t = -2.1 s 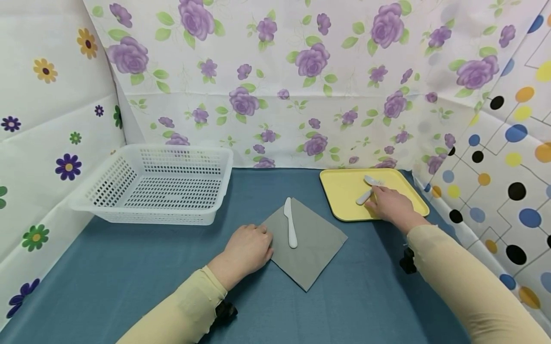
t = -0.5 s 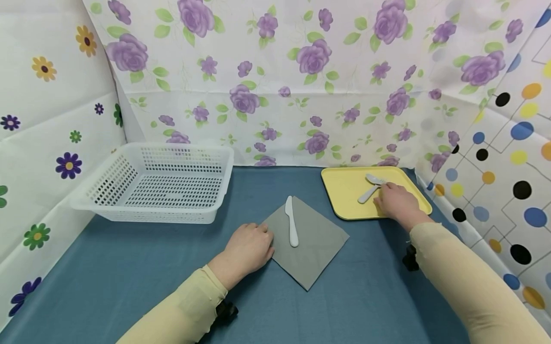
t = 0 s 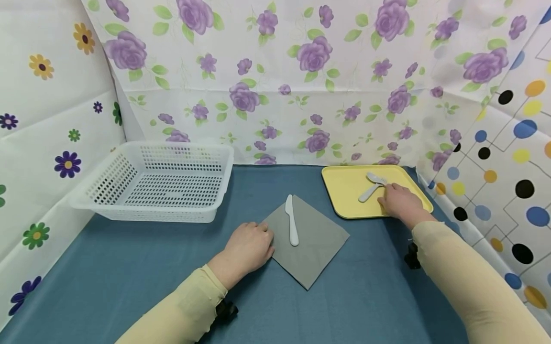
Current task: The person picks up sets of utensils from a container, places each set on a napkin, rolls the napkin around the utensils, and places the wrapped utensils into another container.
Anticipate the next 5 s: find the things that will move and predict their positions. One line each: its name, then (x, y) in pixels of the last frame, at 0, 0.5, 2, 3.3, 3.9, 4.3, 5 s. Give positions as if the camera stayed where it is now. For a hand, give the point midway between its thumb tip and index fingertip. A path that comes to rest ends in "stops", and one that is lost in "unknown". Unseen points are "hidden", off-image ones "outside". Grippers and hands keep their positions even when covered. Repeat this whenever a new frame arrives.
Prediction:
white plastic spoon: (384, 183) (384, 183) (383, 189) (379, 190) (373, 190) (368, 192) (356, 192)
right hand: (378, 192) (378, 193) (382, 196) (376, 196) (371, 197) (366, 198) (355, 199)

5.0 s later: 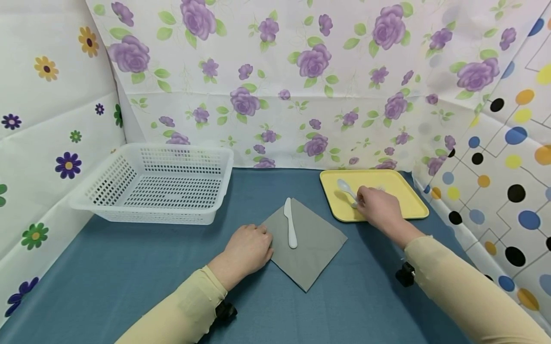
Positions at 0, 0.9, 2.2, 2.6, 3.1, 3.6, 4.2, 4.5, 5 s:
white plastic spoon: (354, 195) (337, 198) (317, 206) (311, 211) (308, 215) (306, 216) (304, 220) stops
right hand: (352, 202) (339, 205) (320, 211) (314, 216) (310, 219) (305, 218) (300, 220) stops

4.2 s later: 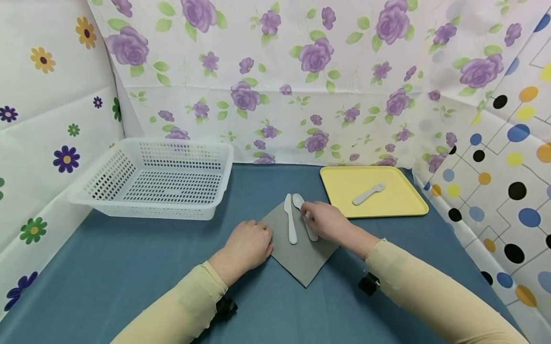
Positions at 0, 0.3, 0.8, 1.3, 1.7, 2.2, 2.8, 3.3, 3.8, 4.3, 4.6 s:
right hand: (301, 217) (298, 217) (300, 216) (301, 223) (299, 225) (297, 226) (297, 226) (298, 224) (304, 220) (311, 211) (314, 208)

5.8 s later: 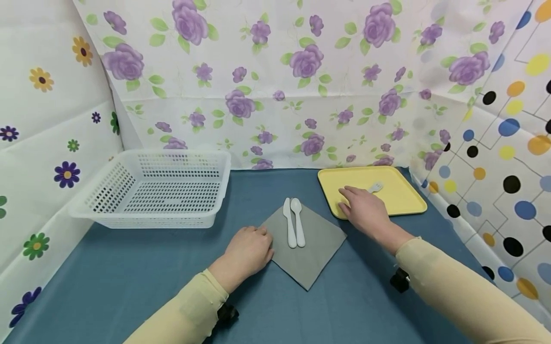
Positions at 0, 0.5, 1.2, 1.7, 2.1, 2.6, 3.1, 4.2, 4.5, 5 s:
white plastic fork: (372, 190) (372, 190) (372, 190) (372, 190) (365, 194) (365, 194) (367, 192) (361, 188) stops
right hand: (335, 197) (344, 193) (352, 192) (356, 192) (355, 194) (352, 198) (354, 199) stops

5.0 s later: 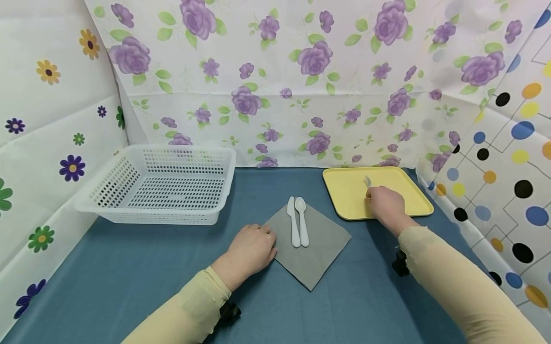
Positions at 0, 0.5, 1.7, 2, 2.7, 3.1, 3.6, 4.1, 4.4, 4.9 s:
white plastic fork: (370, 189) (369, 188) (355, 189) (353, 191) (341, 198) (335, 201) (327, 206) (321, 213) (317, 216) (314, 218)
right hand: (363, 198) (361, 196) (348, 194) (344, 196) (332, 201) (327, 204) (320, 210) (313, 216) (310, 218) (307, 221)

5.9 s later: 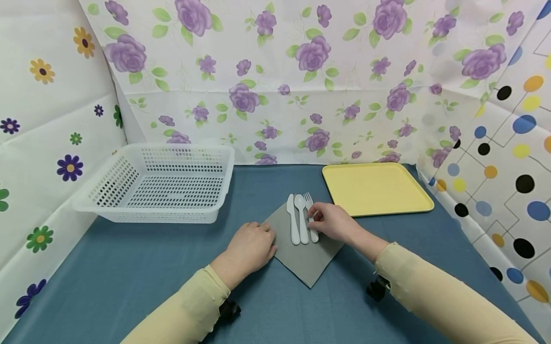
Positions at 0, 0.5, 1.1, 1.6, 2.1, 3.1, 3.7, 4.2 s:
left hand: (270, 242) (270, 242) (270, 242) (270, 242) (278, 245) (292, 267) stops
right hand: (305, 220) (305, 220) (304, 221) (306, 222) (308, 233) (316, 266) (318, 265) (315, 260)

